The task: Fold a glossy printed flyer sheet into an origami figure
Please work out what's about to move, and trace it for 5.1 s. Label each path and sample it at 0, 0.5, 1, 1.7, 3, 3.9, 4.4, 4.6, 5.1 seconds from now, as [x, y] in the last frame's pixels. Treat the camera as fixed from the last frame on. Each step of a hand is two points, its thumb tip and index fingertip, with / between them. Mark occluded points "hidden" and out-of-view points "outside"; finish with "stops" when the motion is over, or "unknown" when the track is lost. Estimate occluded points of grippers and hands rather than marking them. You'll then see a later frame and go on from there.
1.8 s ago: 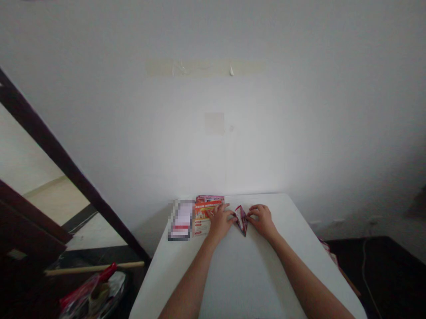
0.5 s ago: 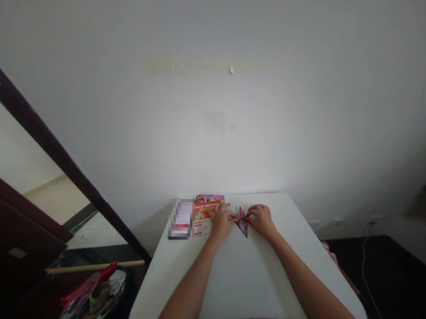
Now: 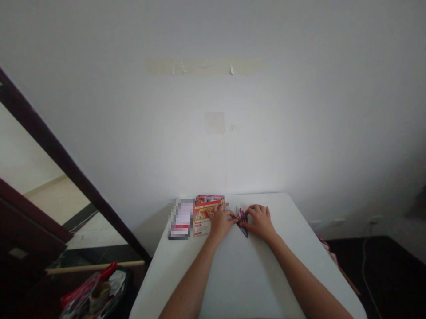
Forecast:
folded glossy flyer origami piece: [242, 220] [242, 221] [242, 221] [245, 226] [243, 223] [242, 224] [242, 226] [243, 228] [246, 233]
right hand: [241, 224]/[245, 215] [246, 235]/[245, 217] [245, 223]/[245, 216] [243, 214]/[243, 214] [245, 217]/[245, 216] [244, 218]/[245, 218] [244, 219]/[244, 219] [245, 216]/[244, 214] [246, 216]/[246, 214]

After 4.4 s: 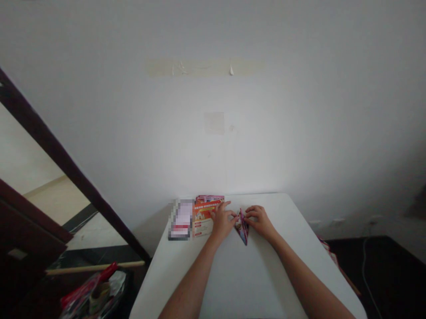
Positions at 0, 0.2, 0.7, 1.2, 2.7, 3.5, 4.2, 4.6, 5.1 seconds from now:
folded glossy flyer origami piece: [242, 226] [244, 229] [246, 233] [245, 230] [243, 233] stops

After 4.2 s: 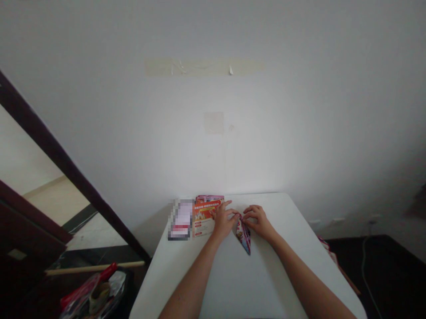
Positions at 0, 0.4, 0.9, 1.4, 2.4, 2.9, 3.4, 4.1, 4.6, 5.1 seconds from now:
folded glossy flyer origami piece: [243, 233] [243, 233] [243, 234] [244, 235] [241, 229] [242, 222] stops

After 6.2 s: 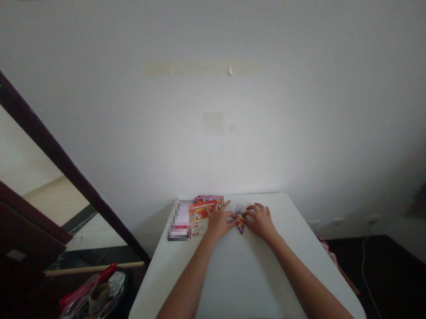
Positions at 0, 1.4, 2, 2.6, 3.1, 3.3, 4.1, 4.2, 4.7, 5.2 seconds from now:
left hand: [237, 220]/[236, 218] [241, 228]/[237, 214] [240, 228]/[235, 216] [237, 224]/[235, 215] [236, 224]/[235, 214] [237, 223]/[235, 214] [237, 220]/[236, 218] stops
right hand: [244, 220]/[243, 216] [243, 222]/[243, 214] [242, 226]/[243, 214] [242, 230]/[243, 214] [246, 223]/[243, 215] [246, 222]/[243, 215] [247, 217]/[245, 216] [246, 217]/[246, 217] stops

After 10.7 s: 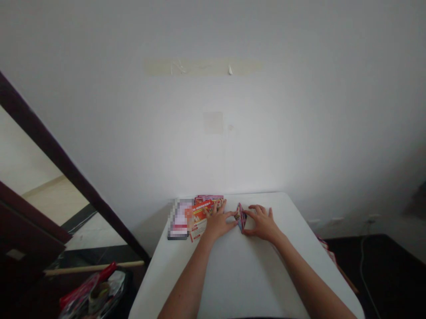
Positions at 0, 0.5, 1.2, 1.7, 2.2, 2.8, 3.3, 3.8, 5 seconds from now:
right hand: [245, 233]/[243, 212] [249, 221]/[245, 215] [244, 222]/[241, 218] [243, 221]/[241, 219] [243, 216]/[243, 217] stops

